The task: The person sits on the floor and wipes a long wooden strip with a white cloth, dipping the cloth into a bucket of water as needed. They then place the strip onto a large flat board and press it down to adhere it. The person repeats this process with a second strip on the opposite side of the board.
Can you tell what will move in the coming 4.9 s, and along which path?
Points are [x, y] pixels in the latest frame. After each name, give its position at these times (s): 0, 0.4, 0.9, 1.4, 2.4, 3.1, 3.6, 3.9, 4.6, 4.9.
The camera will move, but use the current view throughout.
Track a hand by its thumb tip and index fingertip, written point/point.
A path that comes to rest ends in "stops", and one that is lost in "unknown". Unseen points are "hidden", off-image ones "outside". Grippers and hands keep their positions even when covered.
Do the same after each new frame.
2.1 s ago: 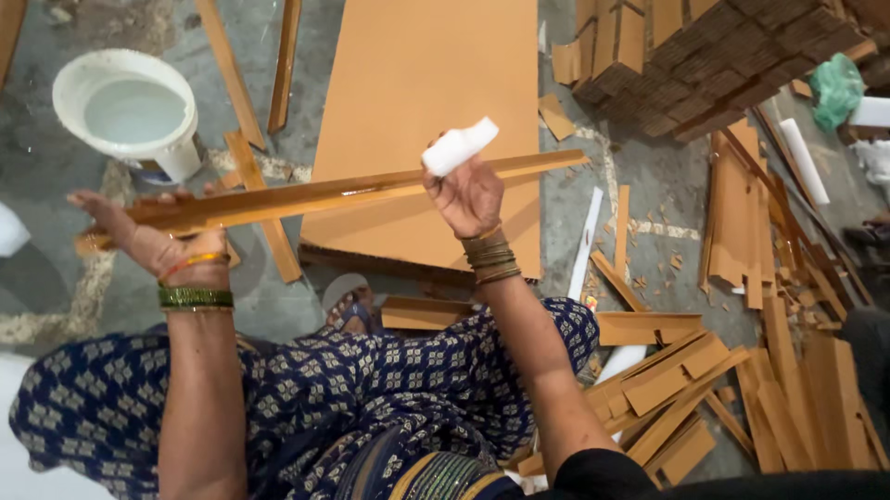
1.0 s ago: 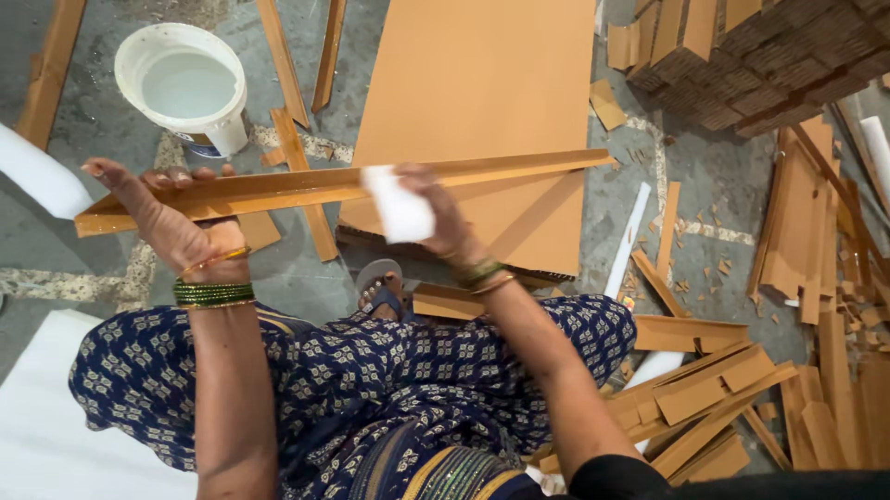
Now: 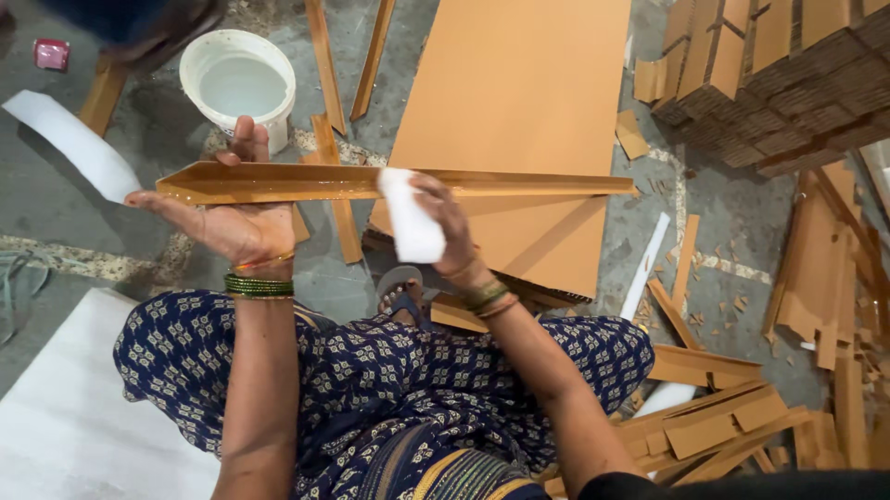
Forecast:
long brown angled strip: [367, 182] [369, 178] [307, 182] [339, 180] [366, 186] [330, 171] [343, 192] [342, 201] [323, 207] [353, 203]
white foam wiping cloth: [410, 217] [522, 187] [362, 142] [459, 152] [184, 167] [523, 180] [446, 170] [456, 179] [376, 233] [479, 229]
left hand: [116, 210]/[212, 157] [101, 203]/[185, 150] [101, 219]/[202, 168] [85, 217]/[182, 169] [121, 217]/[160, 132] [74, 205]/[117, 129] [232, 200]/[281, 140] [190, 210]/[265, 187] [149, 234]/[256, 214] [143, 238]/[250, 211]
right hand: [399, 232]/[413, 197] [510, 197]/[511, 183] [362, 181]/[363, 158] [451, 179]/[453, 164] [196, 196]/[181, 153] [507, 189]/[505, 179] [429, 195]/[437, 190] [449, 205]/[453, 202] [372, 243]/[379, 206] [468, 233]/[476, 208]

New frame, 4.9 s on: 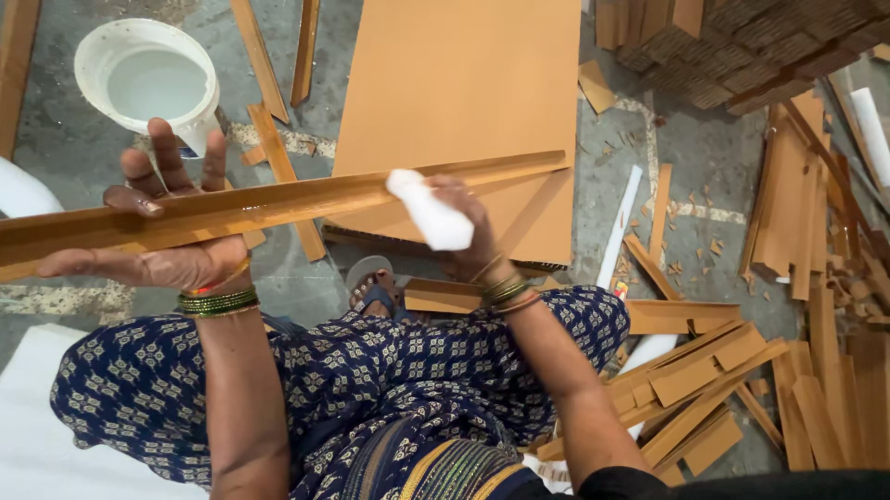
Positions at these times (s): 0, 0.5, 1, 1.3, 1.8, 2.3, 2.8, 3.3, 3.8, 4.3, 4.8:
long brown angled strip: [281, 204] [256, 205] [214, 195] [191, 217] [179, 206] [251, 200] [283, 204] [288, 205] [282, 212] [313, 211] [268, 223]
white foam wiping cloth: [431, 212] [467, 194] [231, 88] [166, 36] [139, 85] [387, 64] [432, 173] [423, 184] [414, 220] [518, 202] [317, 193]
left hand: [31, 277]/[155, 232] [37, 277]/[154, 221] outside/[69, 206] outside/[3, 229] outside/[39, 210] [80, 252]/[150, 186] [99, 261]/[188, 190] [83, 268]/[167, 194] [62, 262]/[154, 200] [83, 270]/[139, 210] [68, 280]/[134, 217]
right hand: [420, 217]/[425, 190] [460, 192]/[465, 179] [225, 152]/[241, 125] [186, 71]/[177, 33] [176, 80]/[161, 44] [403, 92]/[381, 61] [410, 209]/[414, 192] [405, 209]/[409, 194] [395, 225]/[404, 201] [509, 200]/[518, 191] [328, 227]/[332, 183]

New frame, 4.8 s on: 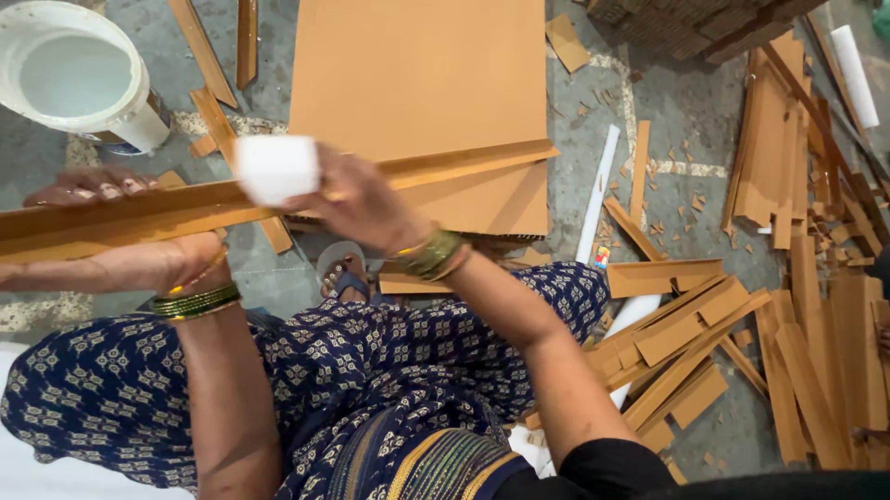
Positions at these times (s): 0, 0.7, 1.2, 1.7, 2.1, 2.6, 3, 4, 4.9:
long brown angled strip: [229, 204] [274, 193] [242, 204] [277, 199] [278, 200] [258, 187] [204, 163] [181, 213] [183, 208]
white foam wiping cloth: [277, 168] [454, 185] [323, 229] [401, 141] [367, 164] [513, 130] [438, 119] [398, 50] [92, 93]
left hand: [10, 277]/[78, 206] [35, 267]/[86, 211] [28, 280]/[86, 213] [9, 303]/[96, 219] [113, 253]/[92, 217] [37, 255]/[49, 212] outside/[83, 131] outside/[15, 221] outside/[29, 229]
right hand: [293, 204]/[293, 157] [437, 175]/[453, 166] [322, 271]/[318, 205] [401, 174]/[411, 123] [362, 195]/[358, 186] [492, 156]/[503, 132] [422, 145]/[434, 118] [388, 86]/[394, 86] [127, 98]/[103, 63]

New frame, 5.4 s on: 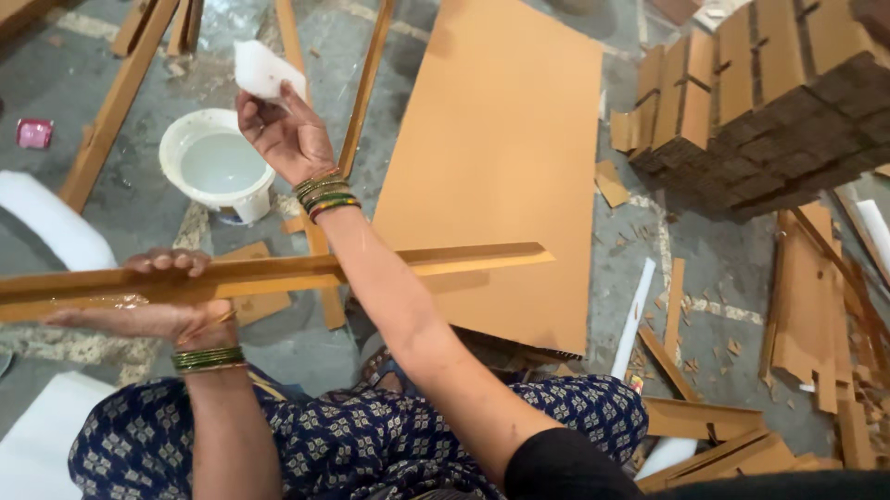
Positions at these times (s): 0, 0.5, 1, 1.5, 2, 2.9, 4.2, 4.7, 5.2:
long brown angled strip: [271, 275] [334, 259] [339, 261] [348, 266] [342, 268] [346, 261] [346, 273] stops
white foam wiping cloth: [268, 74] [564, 198] [510, 250] [469, 251] [501, 250] [496, 281] [409, 240] [542, 257] [452, 251]
left hand: [48, 336]/[144, 271] [163, 279]/[200, 254] [174, 281]/[237, 251] [175, 281]/[243, 264] [179, 295]/[258, 264] [188, 270]/[243, 245] [172, 306]/[249, 265] [163, 287]/[231, 269] [181, 266]/[221, 268]
right hand: [287, 83]/[253, 81] [579, 213]/[546, 188] [492, 278]/[500, 263] [466, 267]/[474, 245] [497, 272]/[503, 256] [486, 299]/[496, 281] [410, 273]/[414, 242] [538, 271]/[544, 260] [455, 276]/[468, 249]

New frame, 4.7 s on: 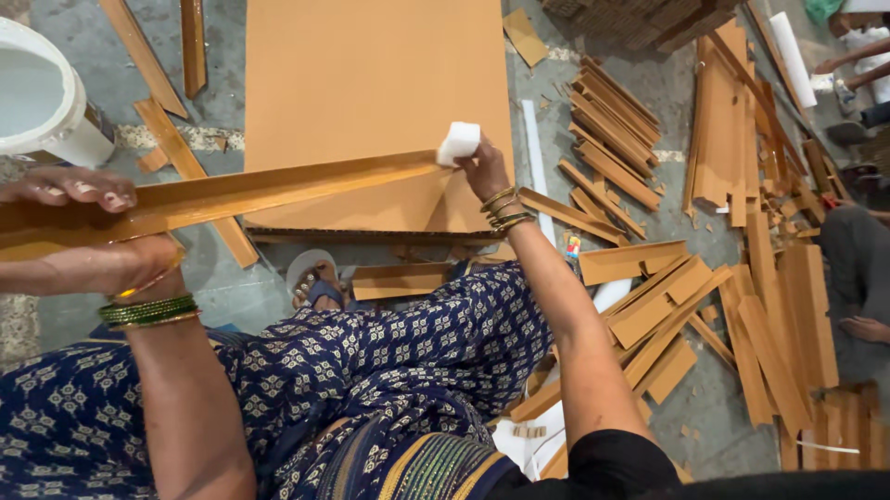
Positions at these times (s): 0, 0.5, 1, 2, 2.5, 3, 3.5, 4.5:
long brown angled strip: [229, 196] [243, 197] [225, 194] [115, 206] [47, 211] [54, 210] [147, 202] [173, 211]
white foam wiping cloth: [459, 143] [352, 150] [446, 160] [130, 2] outside [33, 20] [347, 35] [370, 165]
left hand: outside/[70, 217] outside/[62, 219] outside/[60, 206] [46, 208]/[26, 162] [54, 191]/[62, 157] [80, 188]/[81, 161] [92, 190]/[89, 163] [97, 218]/[89, 165]
right hand: [457, 159]/[461, 146] [362, 178]/[370, 144] [440, 167]/[446, 152] [119, 49]/[122, 23] [7, 65]/[3, 60] [48, 54]/[44, 28] [362, 75]/[331, 43] [350, 170]/[353, 155]

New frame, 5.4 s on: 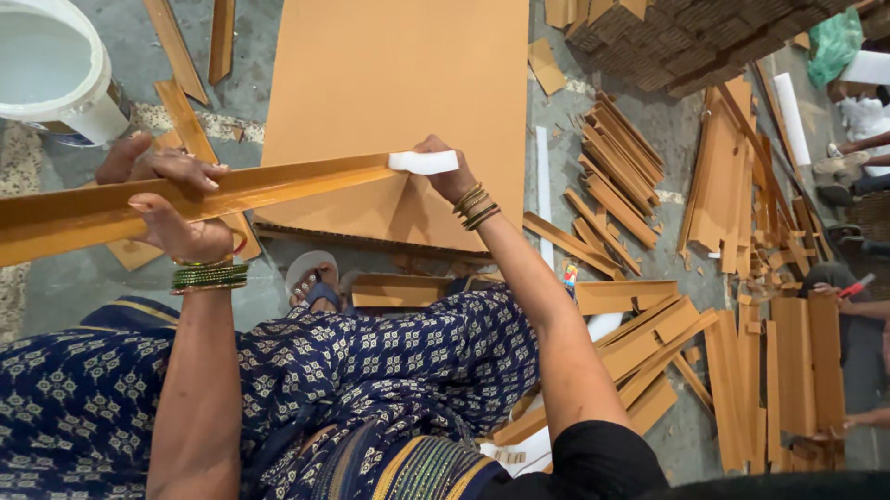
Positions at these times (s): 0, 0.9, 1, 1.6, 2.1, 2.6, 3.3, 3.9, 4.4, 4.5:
long brown angled strip: [202, 196] [161, 177] [136, 171] outside outside outside outside [146, 94] [309, 40] [317, 50]
white foam wiping cloth: [424, 162] [382, 130] [353, 97] [15, 53] [57, 46] outside [201, 141] [452, 144] [478, 163] [495, 185]
left hand: [138, 206]/[138, 141] [69, 174]/[81, 124] [18, 166]/[23, 121] outside outside outside outside outside [364, 102]/[386, 22] [326, 85]/outside
right hand: [417, 160]/[415, 157] [364, 153]/[364, 136] [333, 128]/[335, 104] [66, 72]/[41, 23] [86, 77]/[75, 52] [193, 15]/outside [207, 185]/[198, 155] [426, 165]/[430, 151] [439, 177]/[449, 162] [462, 186]/[479, 172]

